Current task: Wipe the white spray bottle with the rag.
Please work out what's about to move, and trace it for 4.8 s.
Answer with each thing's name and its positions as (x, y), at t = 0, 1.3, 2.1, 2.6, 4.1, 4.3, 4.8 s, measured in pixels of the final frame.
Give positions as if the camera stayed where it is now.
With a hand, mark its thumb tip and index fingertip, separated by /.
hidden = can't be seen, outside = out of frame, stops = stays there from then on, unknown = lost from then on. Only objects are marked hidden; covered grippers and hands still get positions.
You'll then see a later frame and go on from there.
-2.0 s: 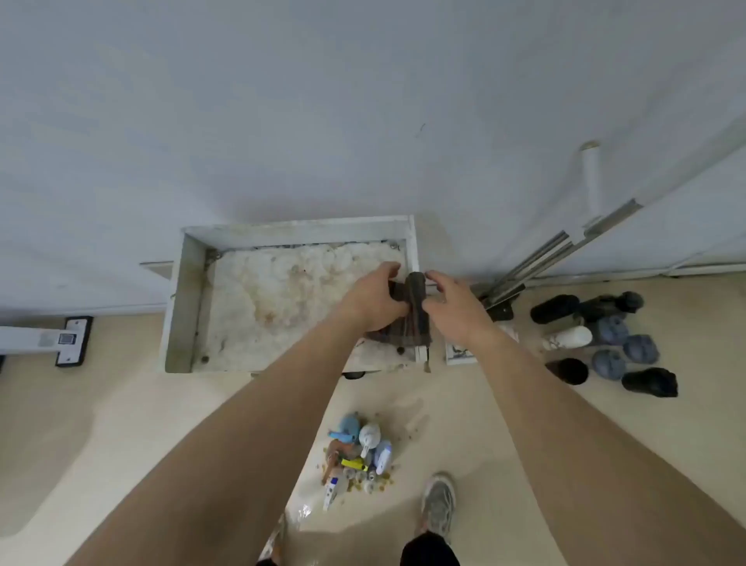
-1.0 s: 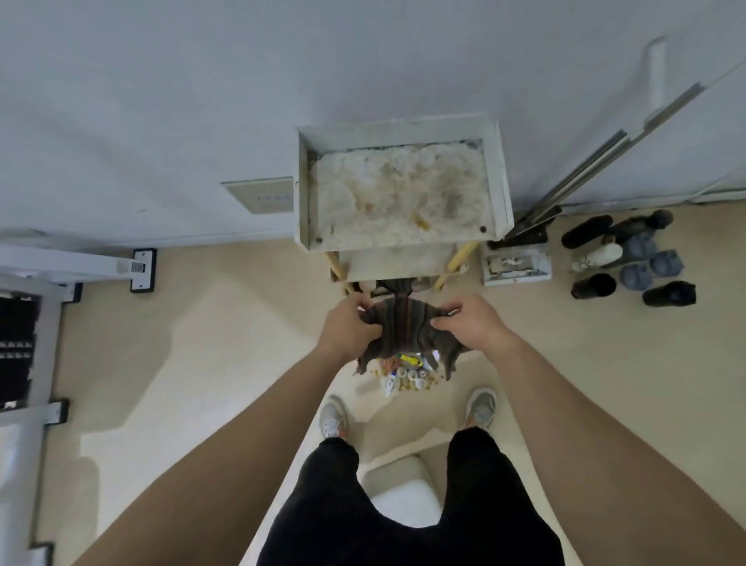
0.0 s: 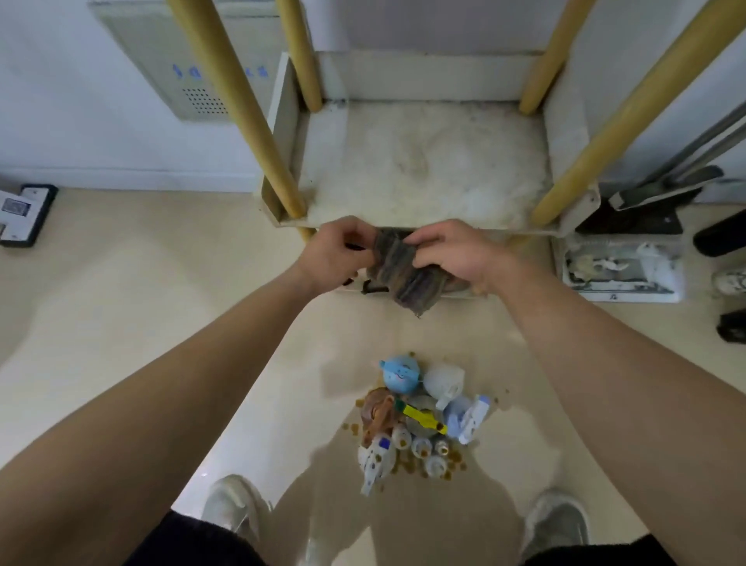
dark striped rag: (408, 271) (436, 456) (435, 491) (429, 493) (374, 401) (335, 431) (374, 398)
white spray bottle with blue collar and trigger: (375, 460) (375, 460) (379, 461) (376, 475) (318, 452) (323, 453) (333, 443)
left hand: (371, 261)/(374, 246) (408, 454)/(436, 442) (386, 479)/(366, 470) (376, 482)/(362, 476) (350, 423)/(323, 428) (357, 421)/(332, 426) (349, 410)/(324, 399)
right hand: (415, 263)/(399, 251) (418, 435)/(420, 427) (428, 473)/(430, 463) (423, 475)/(423, 466) (430, 426)/(371, 368) (375, 440)/(331, 390) (409, 401)/(368, 352)

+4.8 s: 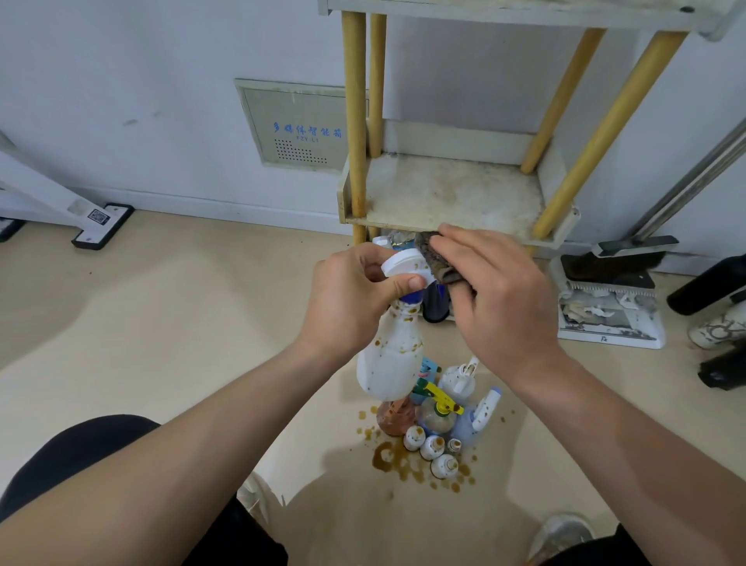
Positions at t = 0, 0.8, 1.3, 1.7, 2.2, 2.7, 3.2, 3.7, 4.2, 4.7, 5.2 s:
dark striped rag: (441, 268) (433, 267) (448, 275) (443, 284) (405, 277) (415, 272) (419, 285) (427, 290) (435, 285) (431, 285) (435, 277)
white spray bottle with blue collar and trigger: (393, 338) (413, 326) (412, 323) (396, 308) (403, 313) (395, 313) (392, 303) (392, 314) (396, 310) (385, 306) (406, 318)
left hand: (423, 277)/(406, 270) (407, 257)/(416, 253) (406, 255)/(421, 249) (385, 241)/(393, 236) (374, 233)/(390, 235) (381, 239)/(391, 240) (374, 231)/(387, 232) (377, 231)/(388, 235) (381, 234)/(389, 234) (374, 238)/(379, 237) (403, 256)/(406, 249)
right hand: (464, 268)/(441, 234) (445, 275)/(433, 244) (457, 262)/(452, 232) (450, 273)/(438, 248) (428, 289)/(403, 270) (434, 277)/(417, 252) (428, 292)/(417, 267) (425, 293)/(419, 271) (433, 285)/(431, 265) (437, 269)/(434, 251) (442, 270)/(432, 243)

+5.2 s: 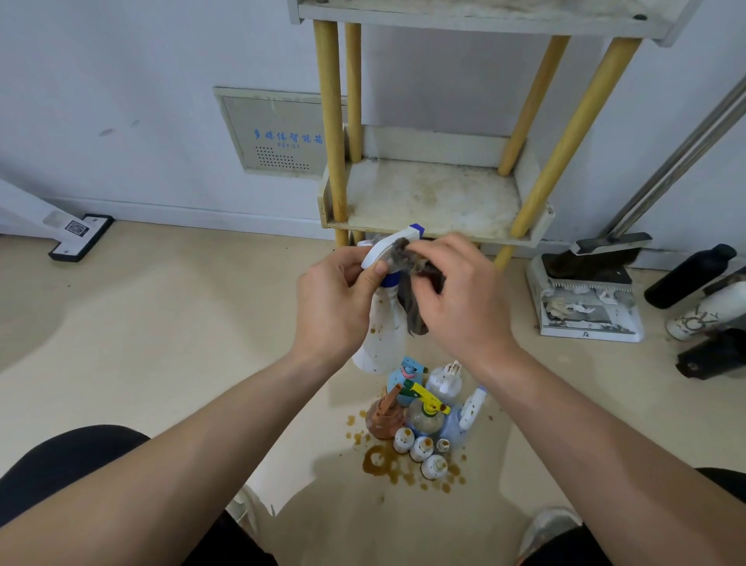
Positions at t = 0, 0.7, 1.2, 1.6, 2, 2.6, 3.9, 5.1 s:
dark striped rag: (413, 278) (423, 282) (424, 289) (422, 284) (426, 272) (439, 256) (388, 264) (425, 265)
left hand: (381, 258)/(383, 251) (380, 263)/(395, 262) (397, 278)/(371, 240) (391, 265)/(358, 250) (379, 260)/(372, 241) (372, 247)/(387, 238) (366, 245)/(376, 244) (366, 240)/(372, 238)
right hand: (419, 271)/(408, 244) (417, 269)/(412, 245) (417, 272)/(406, 248) (418, 263)/(411, 238) (409, 261)/(419, 229) (430, 251)/(435, 217) (408, 273)/(392, 247) (442, 261)/(429, 230)

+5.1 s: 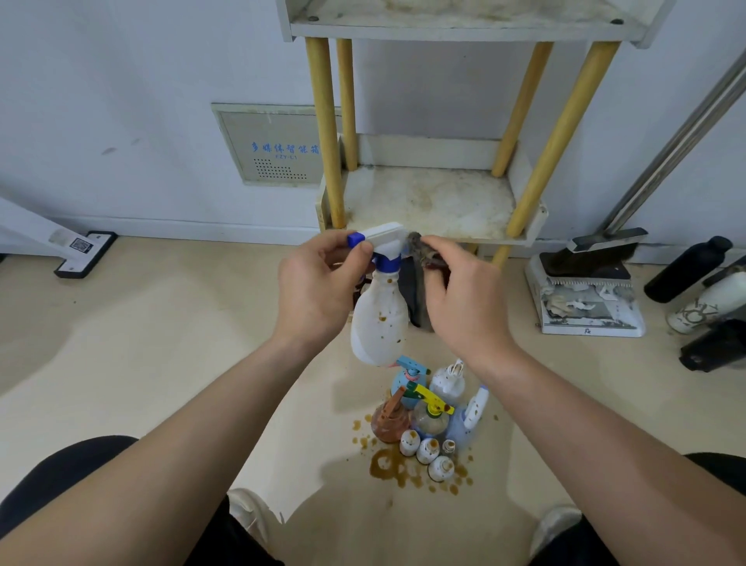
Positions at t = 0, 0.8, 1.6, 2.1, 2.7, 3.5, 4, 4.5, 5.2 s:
dark striped rag: (422, 266) (394, 274) (390, 298) (415, 299) (425, 294) (457, 274) (441, 249) (408, 280) (400, 273)
white spray bottle with blue collar and trigger: (380, 306) (376, 308) (374, 312) (376, 310) (393, 313) (414, 301) (403, 273) (361, 240) (360, 243)
left hand: (363, 244)/(369, 241) (344, 227)/(350, 229) (355, 240)/(361, 242) (356, 244)/(360, 245) (384, 252)/(386, 253) (422, 347)/(405, 289) (415, 310)/(406, 273) (380, 263)/(366, 245) (388, 261)/(362, 240)
right hand: (437, 262)/(424, 232) (409, 289)/(399, 255) (414, 304)/(395, 285) (430, 284)/(416, 263) (395, 285)/(402, 271) (415, 254)/(432, 266) (435, 254)/(421, 224) (422, 290)/(410, 262) (418, 291)/(406, 256)

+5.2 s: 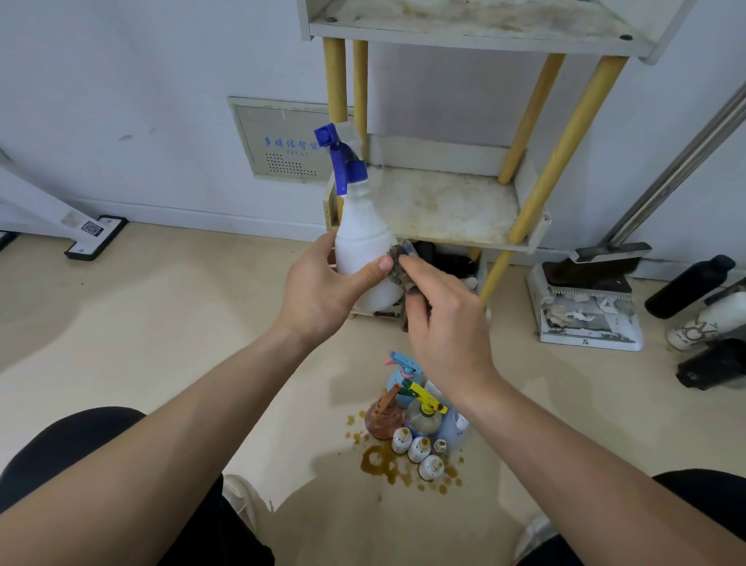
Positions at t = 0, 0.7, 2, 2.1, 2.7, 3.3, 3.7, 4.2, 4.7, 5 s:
dark striped rag: (401, 268) (418, 275) (411, 258) (409, 271) (434, 267) (398, 267) (400, 237) (408, 241) (415, 265) (425, 270)
white spray bottle with blue collar and trigger: (364, 237) (382, 239) (372, 228) (369, 231) (386, 230) (383, 223) (396, 234) (401, 242) (389, 226) (379, 220)
left hand: (390, 256)/(366, 235) (390, 267)/(356, 242) (401, 261)/(353, 233) (399, 262)/(349, 234) (394, 291)/(359, 240) (405, 287)/(367, 214) (419, 299)/(387, 227) (417, 298)/(391, 224) (410, 281)/(377, 213) (395, 272)/(362, 210)
right hand: (417, 287)/(408, 252) (426, 279)/(423, 245) (425, 270)/(414, 234) (420, 280)/(407, 246) (437, 268)/(435, 228) (416, 286)/(393, 253) (425, 247)/(405, 223) (431, 252)/(406, 235) (431, 279)/(411, 254) (436, 261)/(425, 238)

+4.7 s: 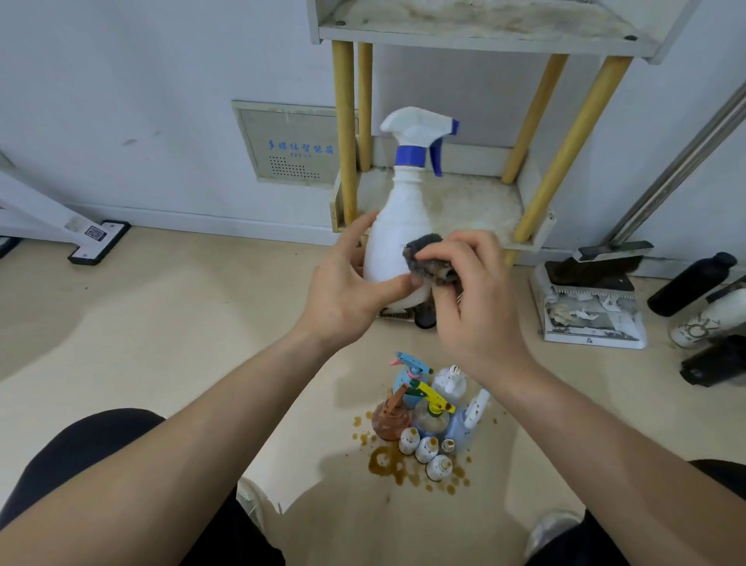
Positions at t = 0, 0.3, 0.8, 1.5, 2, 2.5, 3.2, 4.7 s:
dark striped rag: (428, 264) (437, 269) (417, 278) (436, 258) (452, 253) (442, 247) (435, 244) (411, 265)
white spray bottle with blue collar and trigger: (402, 225) (391, 220) (368, 199) (387, 216) (403, 219) (385, 214) stops
left hand: (423, 280)/(389, 213) (407, 271)/(374, 210) (394, 251)/(352, 198) (411, 264)/(371, 212) (395, 262)/(385, 223) (399, 256)/(372, 228) (410, 264)/(371, 224) (406, 279)/(384, 202)
right hand: (444, 278)/(423, 253) (448, 260)/(437, 237) (433, 281)/(415, 259) (441, 259)/(431, 234) (452, 253)/(447, 228) (448, 252)/(437, 221) (452, 258)/(436, 229) (432, 279)/(407, 252)

